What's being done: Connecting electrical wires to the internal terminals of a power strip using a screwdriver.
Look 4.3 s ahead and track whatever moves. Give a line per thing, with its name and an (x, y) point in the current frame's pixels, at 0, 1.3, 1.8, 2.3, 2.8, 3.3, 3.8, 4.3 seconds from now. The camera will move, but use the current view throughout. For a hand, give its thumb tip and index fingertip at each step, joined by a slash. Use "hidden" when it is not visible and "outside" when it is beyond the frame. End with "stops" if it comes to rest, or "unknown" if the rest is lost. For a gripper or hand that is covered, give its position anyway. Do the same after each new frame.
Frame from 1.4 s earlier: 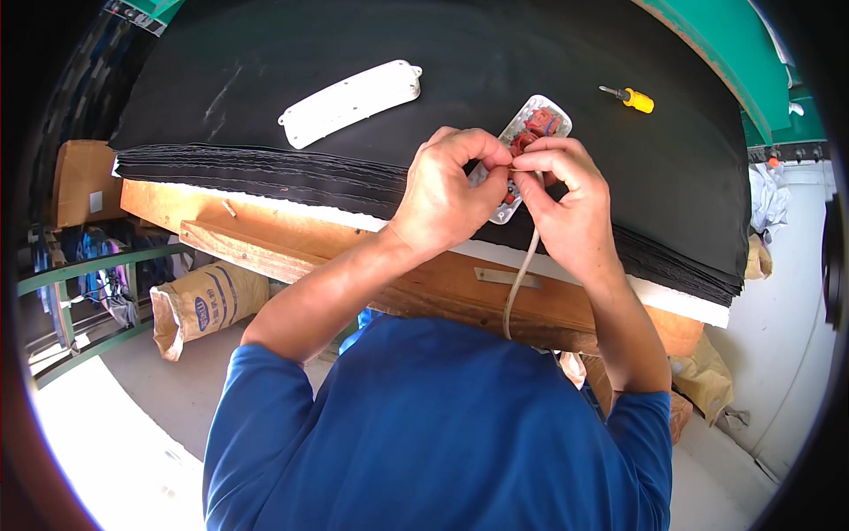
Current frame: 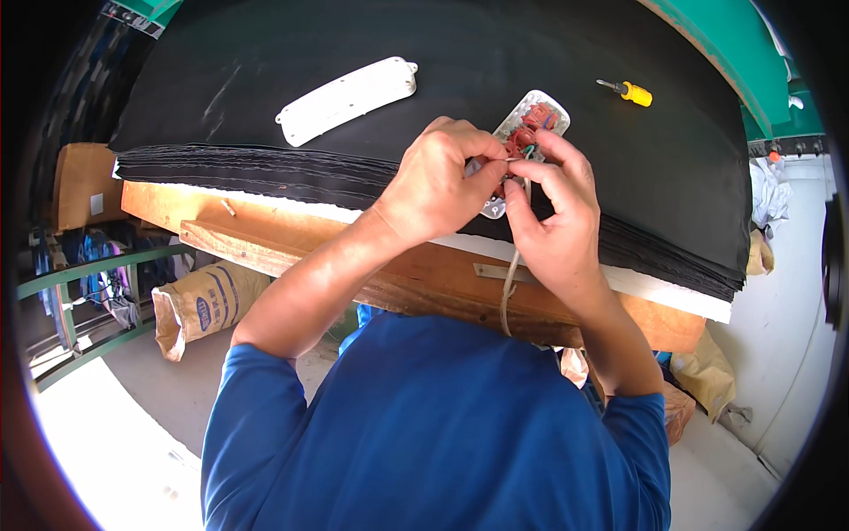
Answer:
left hand: (496, 167)/(498, 158) (493, 162)/(496, 158) (491, 160)/(492, 159) (493, 162)/(495, 159) (495, 159)/(496, 161) (495, 158)/(496, 160) (491, 159)/(498, 156) (485, 165)/(486, 144)
right hand: (511, 183)/(515, 166) (507, 168)/(512, 163) (508, 169)/(513, 161) (507, 169)/(514, 165) (507, 171)/(513, 164) (509, 169)/(510, 161) (517, 160)/(516, 143) (511, 158)/(515, 150)

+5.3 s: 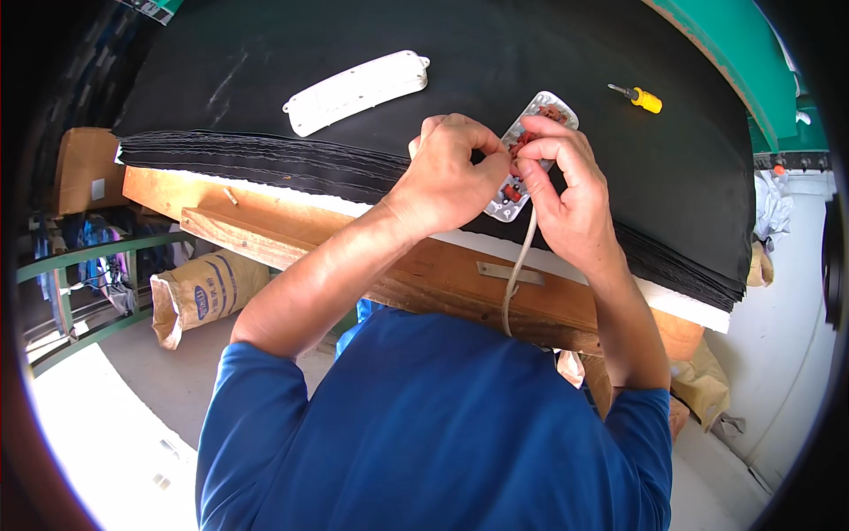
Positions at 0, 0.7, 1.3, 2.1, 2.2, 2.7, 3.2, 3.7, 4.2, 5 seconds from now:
white power cord: (521, 259) (523, 259) (521, 257) (527, 259) (527, 259) (527, 261) (527, 261) (530, 259) (533, 261) (539, 260)
left hand: (496, 159)/(490, 158) (492, 165)/(504, 150) (486, 168)/(507, 151) (510, 177)/(511, 163) (510, 176)/(511, 164) (508, 176)/(508, 165) (506, 178)/(508, 168) (508, 181)/(519, 170) (517, 185)/(520, 173) (528, 190)/(536, 184)
right hand: (520, 163)/(527, 152) (521, 165)/(529, 155) (520, 164)/(530, 153) (531, 168)/(537, 162) (532, 170)/(536, 163) (531, 171)/(536, 165) (530, 173)/(537, 168) (534, 175)/(539, 167) (537, 174)/(539, 165) (545, 187)/(551, 178)

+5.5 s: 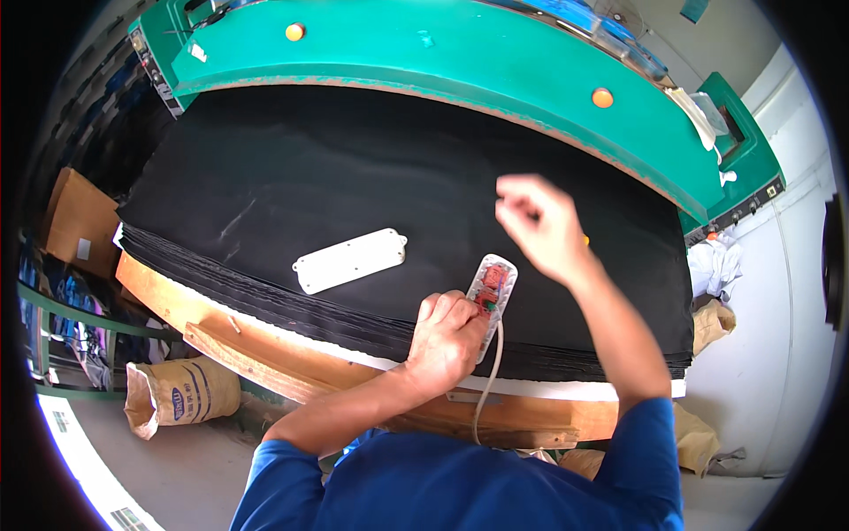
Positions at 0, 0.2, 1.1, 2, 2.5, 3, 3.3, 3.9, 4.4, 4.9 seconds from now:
piece of green electrical tape: (426, 40) (426, 40) (434, 43) (496, 258) (502, 282) (508, 290) (507, 309) (504, 325) (494, 336) (495, 325)
left hand: (479, 330)/(487, 323) (484, 335)/(490, 324) (478, 328)/(477, 302) (489, 250)/(492, 252) (491, 265)/(495, 266) (493, 282)/(497, 277) (497, 334)/(501, 323) (482, 347)/(485, 324) (492, 318)/(494, 314) (496, 311)/(495, 310)
right hand: (498, 212)/(498, 188) (460, 92)/(466, 79) (440, 51)/(448, 51) (513, 275)/(515, 233) (512, 288)/(509, 275) (517, 297)/(524, 260) (525, 310)/(510, 306) (514, 312)/(511, 314) (508, 324)/(503, 312) (510, 312)/(509, 309)

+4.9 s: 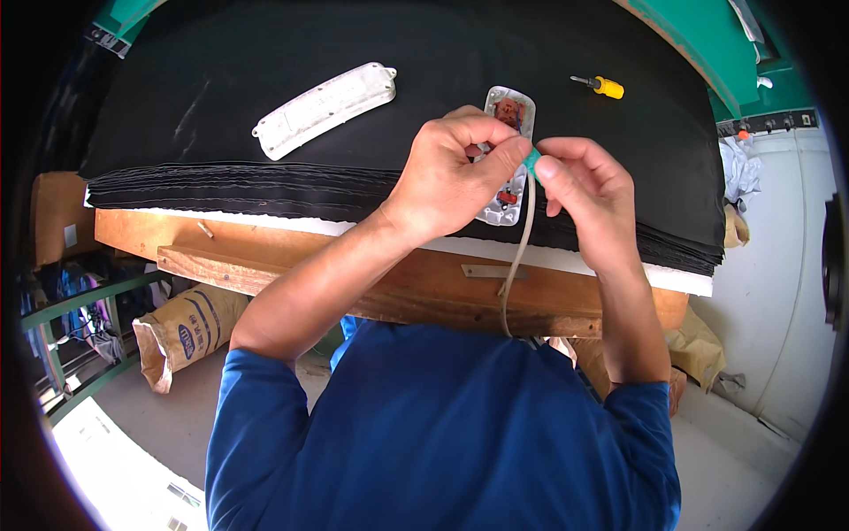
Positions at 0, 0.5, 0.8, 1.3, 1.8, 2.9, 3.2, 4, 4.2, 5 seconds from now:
piece of green electrical tape: (532, 162) (521, 179) (516, 173) (517, 176) (518, 178) (517, 183) (511, 184) (500, 173) stops
left hand: (523, 153)/(522, 153) (494, 167)/(502, 155) (499, 173)/(513, 156) (500, 177)/(512, 163) (500, 181)/(510, 172) (504, 188)/(511, 180) (502, 186)/(507, 177) (495, 181)/(495, 142) (498, 175)/(479, 142) (495, 195)/(496, 179)
right hand: (544, 153)/(541, 152) (529, 180)/(531, 186) (524, 172)/(523, 176) (523, 176)/(524, 177) (520, 188)/(517, 179) (528, 188)/(526, 169) (530, 189)/(529, 180) (521, 189)/(526, 181) stops

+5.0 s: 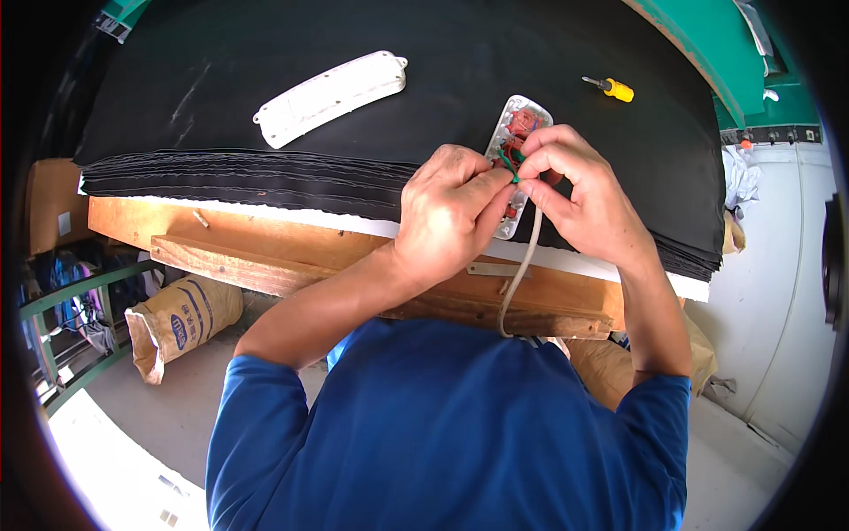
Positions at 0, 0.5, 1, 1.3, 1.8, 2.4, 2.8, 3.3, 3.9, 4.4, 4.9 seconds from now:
piece of green electrical tape: (509, 167) (513, 174) (508, 172) (505, 165) (508, 176) (501, 169) (497, 166) (504, 174) (513, 185) (519, 192) hidden
left hand: (502, 193)/(505, 177) (498, 168)/(500, 158) (498, 164)/(494, 152) (487, 157)/(483, 142) (497, 176)/(495, 167) (493, 164)/(487, 148) (495, 195)/(496, 183) (499, 188)/(508, 174) (499, 193)/(502, 175) (508, 199)/(503, 188) (491, 207)/(498, 191)
right hand: (527, 186)/(531, 179) (527, 190)/(530, 181) (525, 185)/(531, 179) (526, 186)/(530, 179) (523, 188)/(528, 175) (519, 187)/(526, 175) (520, 183)/(525, 174) (526, 185)/(531, 172) (527, 187)/(529, 178) (519, 179)/(516, 179) (518, 186)/(513, 180)

